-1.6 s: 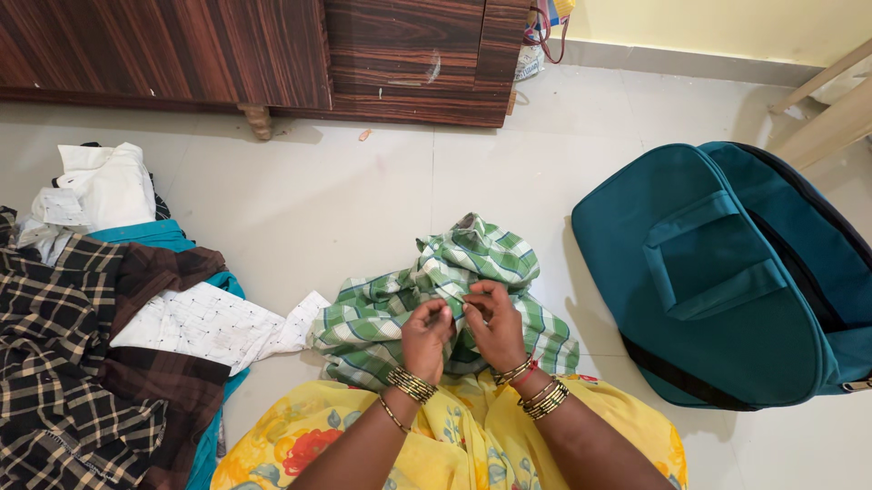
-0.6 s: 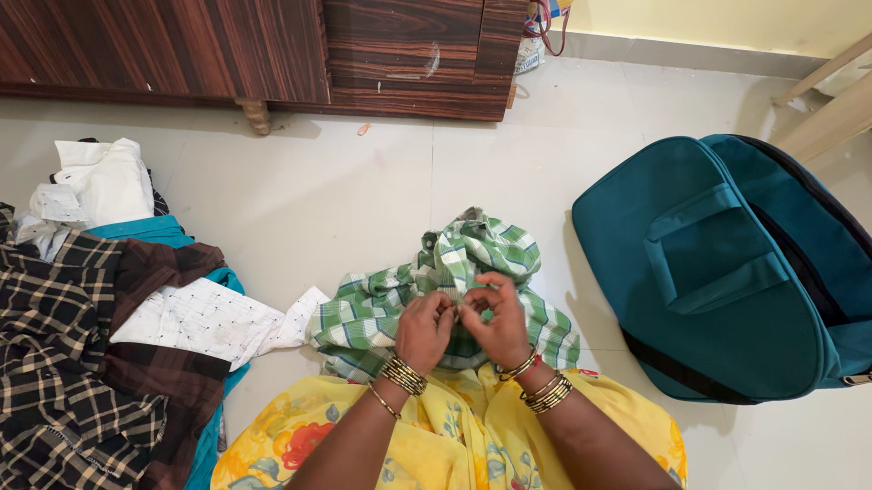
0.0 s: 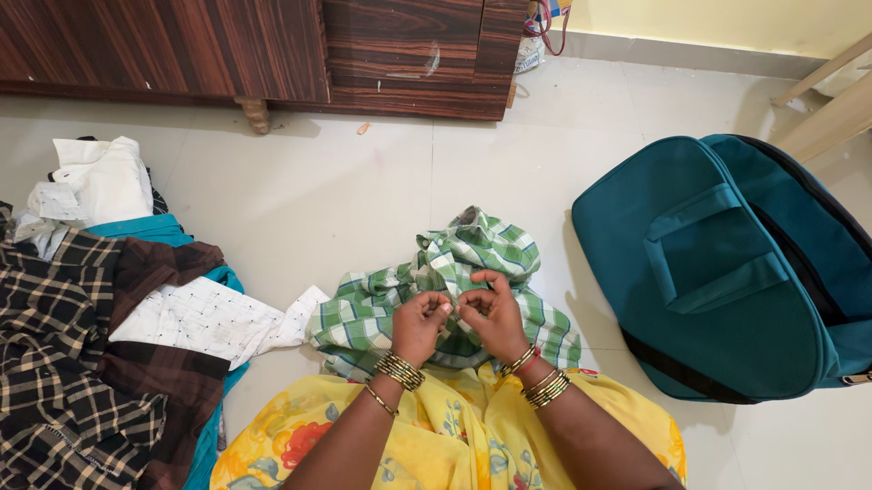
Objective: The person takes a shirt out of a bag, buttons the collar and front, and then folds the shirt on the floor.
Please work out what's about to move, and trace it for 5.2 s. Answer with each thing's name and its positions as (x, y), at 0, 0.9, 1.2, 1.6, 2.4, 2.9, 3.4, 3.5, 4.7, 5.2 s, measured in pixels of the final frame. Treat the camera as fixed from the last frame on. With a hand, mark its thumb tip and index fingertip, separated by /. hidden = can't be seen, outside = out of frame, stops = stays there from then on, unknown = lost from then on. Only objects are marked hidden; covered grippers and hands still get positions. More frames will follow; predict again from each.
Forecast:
left hand: (448, 307)/(448, 305) (442, 305)/(439, 305) (439, 307)/(436, 307) (440, 305)/(434, 300) (445, 306)/(432, 286) (468, 323)/(449, 304) (443, 303)/(451, 299) (440, 300)/(448, 297) (446, 310)/(438, 290) (448, 308)/(435, 289)
right hand: (459, 309)/(474, 279) (446, 318)/(457, 290) (445, 318)/(456, 290) (449, 316)/(456, 300) (458, 309)/(466, 291) (480, 289)/(486, 270) (474, 290)/(480, 274) (466, 303)/(474, 281) (457, 311)/(467, 292) (457, 312)/(468, 291)

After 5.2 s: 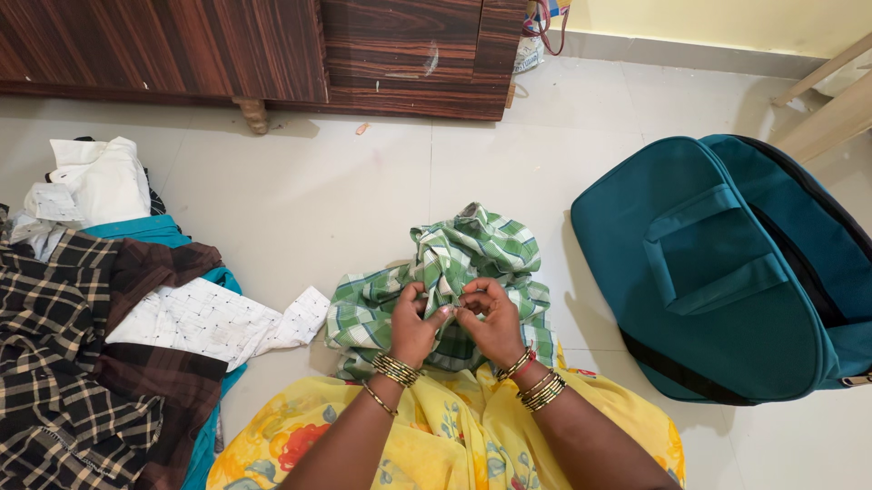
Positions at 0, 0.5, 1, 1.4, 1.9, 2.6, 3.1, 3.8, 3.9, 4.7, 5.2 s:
left hand: (449, 308)/(435, 288) (444, 309)/(429, 293) (446, 309)/(429, 295) (445, 307)/(430, 294) (451, 305)/(435, 288) (456, 307)/(456, 318) (445, 302)/(450, 317) (441, 304)/(445, 315) (441, 304)/(444, 315) (439, 303)/(441, 311) (446, 306)/(449, 309)

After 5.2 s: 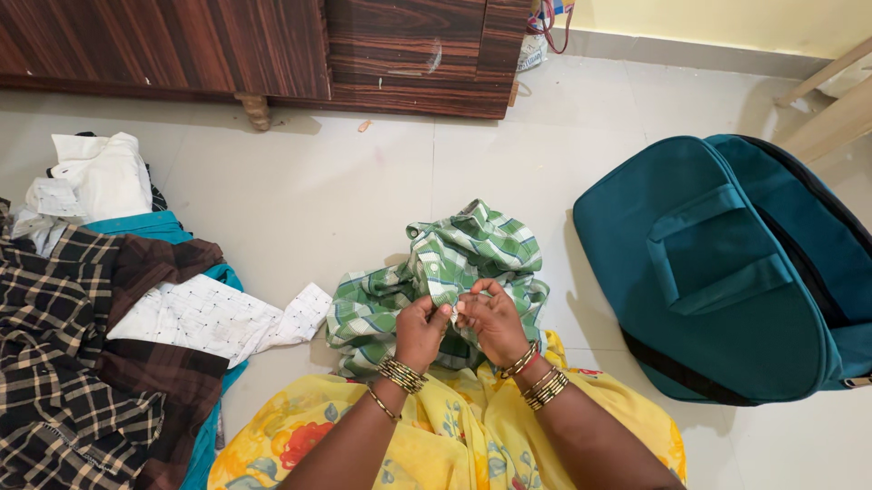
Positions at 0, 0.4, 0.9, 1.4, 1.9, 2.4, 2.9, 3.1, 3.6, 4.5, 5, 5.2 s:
left hand: (449, 305)/(451, 308) (451, 296)/(451, 308) (447, 302)/(447, 293) (452, 312)/(441, 281) (444, 306)/(428, 278) (448, 307)/(432, 280) (447, 305)/(429, 282) (444, 309)/(430, 290) (468, 314)/(457, 305) (453, 309)/(449, 321) (443, 309)/(442, 323) (442, 309)/(445, 321)
right hand: (466, 305)/(477, 289) (463, 304)/(467, 291) (472, 300)/(477, 284) (455, 312)/(462, 298) (474, 298)/(481, 284) (464, 305)/(471, 288) (464, 307)/(475, 286) (455, 312)/(471, 291) (476, 297)/(499, 272) (456, 319)/(462, 304) (453, 321)/(463, 301) (454, 321)/(475, 290)

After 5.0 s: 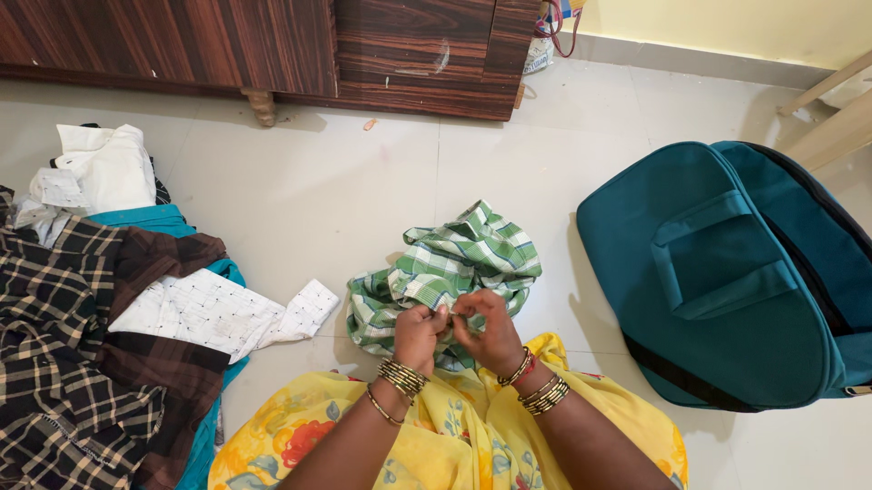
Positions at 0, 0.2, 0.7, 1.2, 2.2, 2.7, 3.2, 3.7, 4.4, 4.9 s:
left hand: (446, 307)/(445, 322) (445, 308)/(448, 320) (452, 308)/(452, 318) (469, 319)/(453, 306) (427, 287)/(436, 294) (418, 287)/(427, 291) (457, 313)/(448, 299) (450, 309)/(436, 294) stops
right hand: (456, 319)/(467, 300) (457, 320)/(479, 289) (464, 312)/(480, 282) (478, 297)/(494, 269) (445, 331)/(473, 288) (461, 313)/(474, 285) (472, 305)/(484, 277) (465, 312)/(482, 279) (465, 311)/(483, 279) (470, 306)/(483, 280)

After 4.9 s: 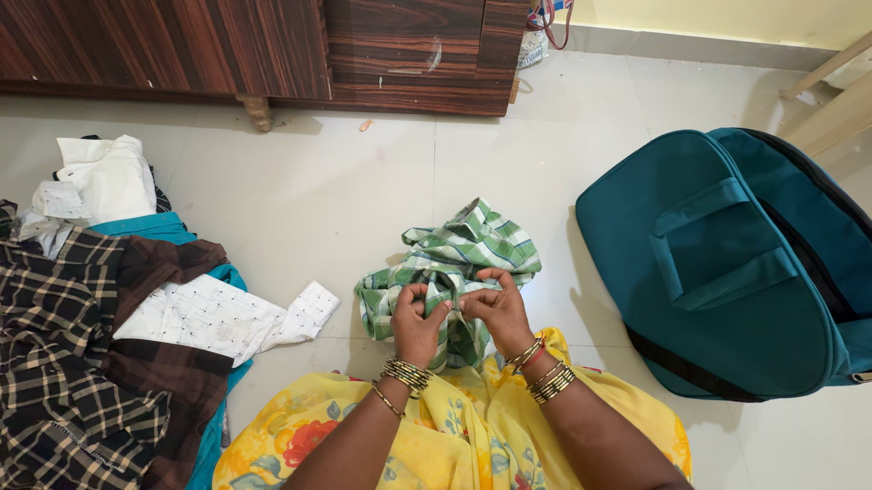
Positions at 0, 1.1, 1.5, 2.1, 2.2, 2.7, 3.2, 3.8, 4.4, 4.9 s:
green and white checked shirt: (447, 279) (445, 279) (447, 282) (446, 276) (446, 275) (446, 274) (450, 287) (453, 305) (456, 308) (454, 365)
left hand: (448, 303)/(431, 294) (435, 310)/(413, 301) (430, 303)/(418, 290) (444, 306)/(447, 316) (443, 305)/(447, 315) (458, 323)/(461, 326) (458, 320)/(451, 306) (442, 338)/(432, 329) (380, 268)/(380, 265) (458, 331)/(473, 314)
right hand: (467, 302)/(479, 276) (443, 319)/(458, 292) (466, 298)/(488, 273) (454, 312)/(471, 287) (457, 309)/(474, 284) (474, 308)/(470, 287) (484, 334)/(463, 303) (505, 259)/(510, 255) (520, 280)/(511, 271) (571, 411)/(567, 436)

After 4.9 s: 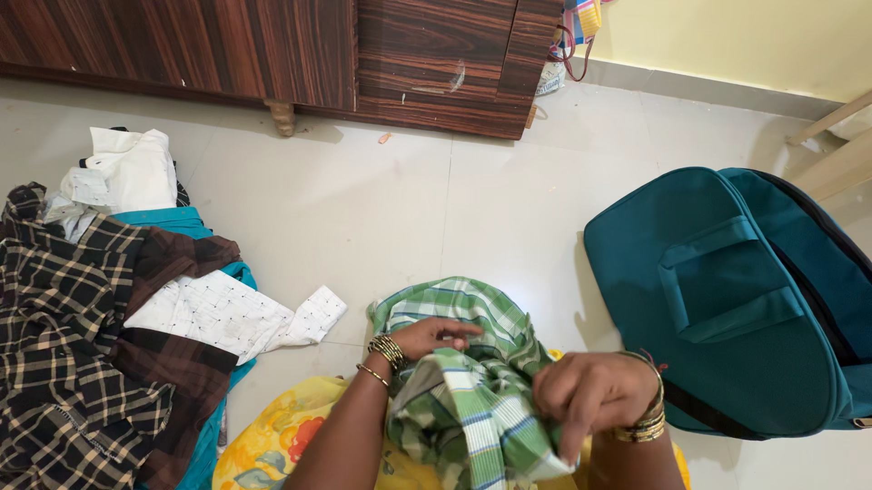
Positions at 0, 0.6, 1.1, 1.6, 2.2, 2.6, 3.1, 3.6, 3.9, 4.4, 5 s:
green and white checked shirt: (466, 381) (485, 336) (473, 321) (460, 320) (468, 323) (473, 309) (494, 233) (599, 139) (525, 245) (455, 318) (455, 318)
left hand: (464, 348)/(480, 332) (434, 326)/(440, 313) (372, 264)/(366, 272) (315, 275)/(315, 277) (422, 247)/(420, 241) (437, 253)/(434, 251) (396, 72)/(391, 81) outside (338, 53)/(336, 84) (447, 352)/(445, 325) (447, 345)/(439, 344)
right hand: (580, 436)/(574, 461) (616, 289)/(612, 282) (610, 264)/(604, 256) (593, 268)/(590, 260) (562, 287)/(570, 279) (583, 260)/(587, 258) (671, 164)/(675, 163) outside (857, 92)/(844, 101) (497, 355)/(488, 334) (484, 344)/(480, 340)

